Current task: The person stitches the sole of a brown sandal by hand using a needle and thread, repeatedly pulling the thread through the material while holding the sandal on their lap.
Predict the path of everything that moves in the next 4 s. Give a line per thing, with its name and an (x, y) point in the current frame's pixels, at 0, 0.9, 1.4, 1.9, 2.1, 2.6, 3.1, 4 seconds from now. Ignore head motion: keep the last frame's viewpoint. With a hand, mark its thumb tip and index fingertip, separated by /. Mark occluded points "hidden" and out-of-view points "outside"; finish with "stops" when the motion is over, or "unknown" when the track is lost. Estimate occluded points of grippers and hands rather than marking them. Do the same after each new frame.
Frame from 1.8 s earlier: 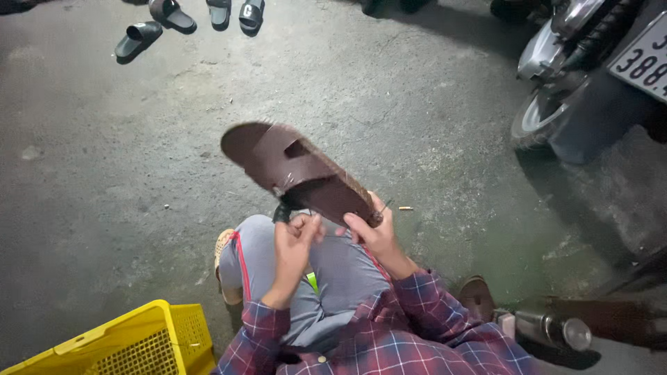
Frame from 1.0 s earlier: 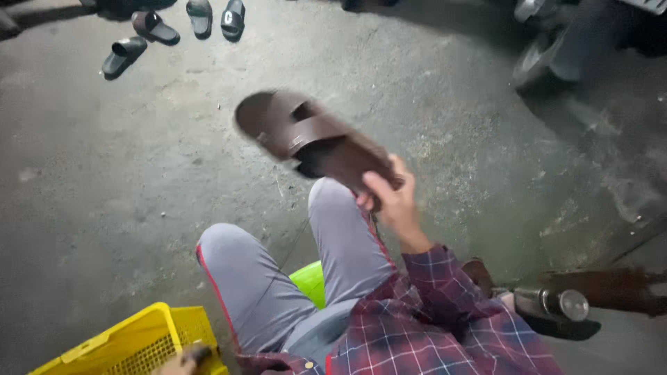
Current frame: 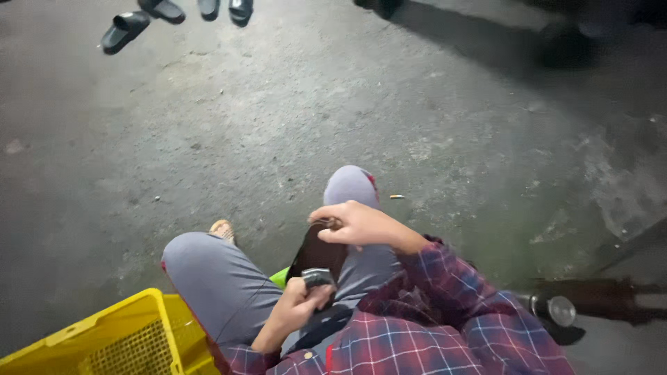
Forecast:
brown sandal: (316, 258) (326, 256) (319, 255) (316, 249) (313, 242) (308, 244) stops
wooden-handled stitching awl: (332, 223) (300, 211) hidden hidden hidden (331, 244) (324, 243) (325, 242)
left hand: (330, 286)/(324, 297) (303, 260)/(310, 263) (315, 270)/(322, 271) unknown
right hand: (322, 233)/(310, 223) (306, 224)/(299, 226) (304, 222)/(296, 225) (293, 211)/(292, 206) (321, 217)/(314, 199) (343, 253)/(325, 239) (338, 250)/(321, 243) (346, 250)/(323, 239)

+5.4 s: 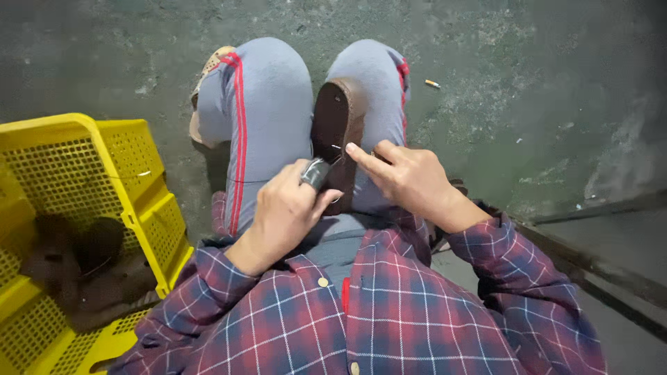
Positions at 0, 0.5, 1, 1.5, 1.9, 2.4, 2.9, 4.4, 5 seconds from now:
wooden-handled stitching awl: (367, 154) (366, 157) (367, 158) (370, 157) (405, 161) (399, 184) (389, 175) hidden (509, 135)
thin dark thread: (333, 162) (339, 159) (338, 167) (343, 152) (367, 149) (365, 160) (356, 174) (384, 158) (371, 147)
left hand: (337, 188)/(318, 174) (334, 169)/(317, 183) (318, 189)/(313, 188) (331, 160)/(328, 154) (337, 154)/(338, 137) (326, 167)/(324, 159) (330, 163)/(329, 161) (312, 157)/(316, 138) (305, 178)/(308, 160)
right hand: (369, 164)/(350, 152) (370, 166)/(345, 151) (371, 165)/(347, 152) (374, 163)/(349, 153) (406, 178)/(370, 155) (380, 195)/(374, 168) (359, 181)/(364, 166) (624, 112)/(621, 100) (510, 80)/(526, 46)

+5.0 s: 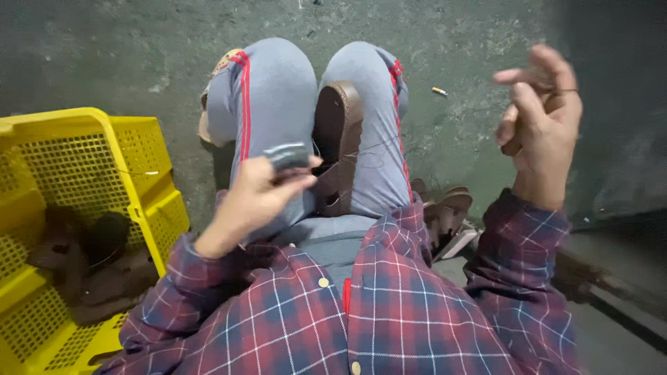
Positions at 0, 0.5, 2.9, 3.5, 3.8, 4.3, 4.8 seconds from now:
wooden-handled stitching awl: (513, 141) (406, 163) (366, 158) (360, 155) (392, 161) (390, 159) (379, 154)
thin dark thread: (373, 146) (281, 157) (274, 152) (281, 160) stops
left hand: (309, 176)/(312, 159) (206, 133)/(206, 114) (64, 127)/(56, 109) (344, 125)/(352, 69) (356, 120)/(341, 90) (370, 117)/(334, 87) (362, 116)/(335, 73)
right hand: (515, 86)/(531, 53) (380, 160)/(385, 140) (376, 179)/(360, 150) (375, 170)/(353, 150) (389, 169)/(355, 148) (389, 171)/(357, 147) (382, 163)/(354, 145)

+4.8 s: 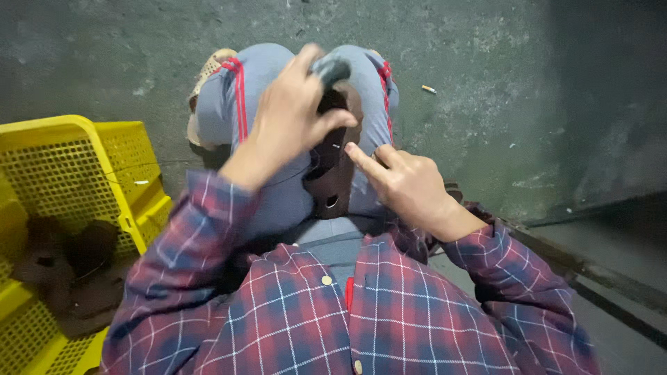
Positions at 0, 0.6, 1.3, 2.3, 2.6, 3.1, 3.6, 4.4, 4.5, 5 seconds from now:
wooden-handled stitching awl: (375, 158) (374, 159) (426, 172) (355, 177) (355, 178) (608, 151) (376, 161) (421, 160) (442, 151) (373, 166)
thin dark thread: (292, 175) (341, 153) (364, 159) (334, 167) (332, 163) (358, 169) (332, 153) (351, 184) (268, 143) (267, 152)
left hand: (358, 121)/(329, 78) (331, 175)/(333, 175) (330, 148)/(334, 140) (327, 173)/(323, 179) (322, 169)/(325, 182) (322, 167)/(315, 151) (275, 129)/(285, 135) (317, 187)/(315, 185) (184, 137)/(187, 138) (172, 103)/(163, 95)
right hand: (378, 167)/(350, 150) (377, 167)/(350, 153) (427, 184)/(391, 160) (363, 193)/(357, 176) (364, 186)/(354, 176) (640, 105)/(617, 69) (352, 161)/(361, 163) (389, 166)/(384, 159) (431, 141)/(415, 125) (368, 175)/(353, 155)

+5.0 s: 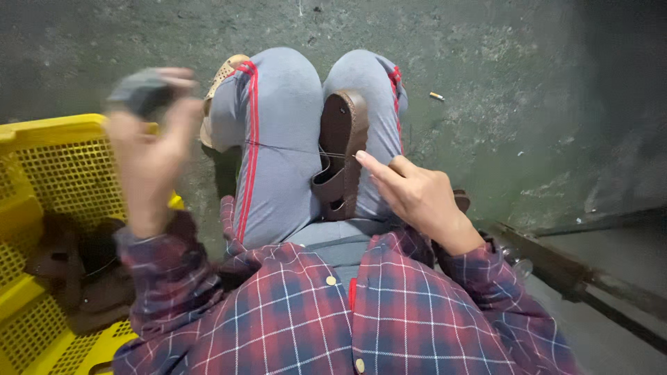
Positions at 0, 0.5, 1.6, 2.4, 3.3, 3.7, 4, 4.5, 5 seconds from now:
wooden-handled stitching awl: (381, 167) (385, 160) (384, 157) (382, 156) (399, 176) (375, 182) (362, 175) (620, 141) (386, 157)
thin dark thread: (281, 147) (324, 157) (324, 157) (340, 151) (355, 157) (347, 169) (340, 171) (359, 150) (339, 159)
left hand: (193, 99)/(185, 91) (357, 138)/(339, 101) (344, 147)/(330, 117) (337, 165)/(337, 160) (339, 167)/(338, 164) (339, 166)/(330, 172) (330, 159)/(335, 168) (330, 154)/(326, 146) (310, 156)/(315, 159)
right hand: (377, 175)/(363, 155) (383, 167)/(358, 153) (388, 170)/(360, 149) (383, 170)/(358, 150) (373, 176)/(372, 172) (363, 191)/(361, 174) (372, 180)/(363, 172) (523, 122)/(535, 100) (367, 156)/(366, 152)

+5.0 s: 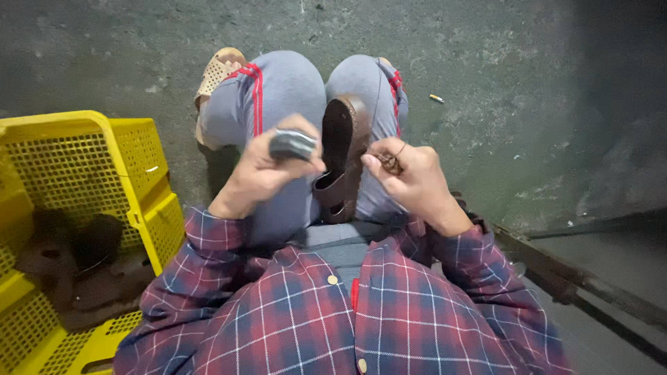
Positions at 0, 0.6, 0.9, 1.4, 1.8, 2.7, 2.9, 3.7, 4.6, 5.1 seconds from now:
wooden-handled stitching awl: (389, 162) (389, 173) (437, 173) (388, 170) (387, 167) (387, 155) (388, 159) (389, 157) (386, 192) (359, 174)
thin dark thread: (342, 165) (345, 149) (363, 184) (286, 140) (333, 158) (333, 158) (346, 171) (344, 156) (355, 186) (336, 169)
left hand: (315, 162)/(319, 166) (318, 81)/(325, 72) (309, 190)/(313, 169) (168, 100)/(145, 95) (355, 138)/(361, 90) (371, 129)/(334, 100) (349, 159)/(338, 140) (341, 160)/(339, 155) (352, 174)/(335, 168) (337, 156)/(323, 181)
right hand: (369, 161)/(369, 157) (359, 178)/(362, 182) (413, 193)/(400, 174) (388, 181)/(376, 158) (387, 177)/(370, 156) (386, 166)/(364, 151) (387, 170)/(366, 155) (392, 169)/(362, 150) (360, 195)/(361, 193) (374, 185)/(365, 178)

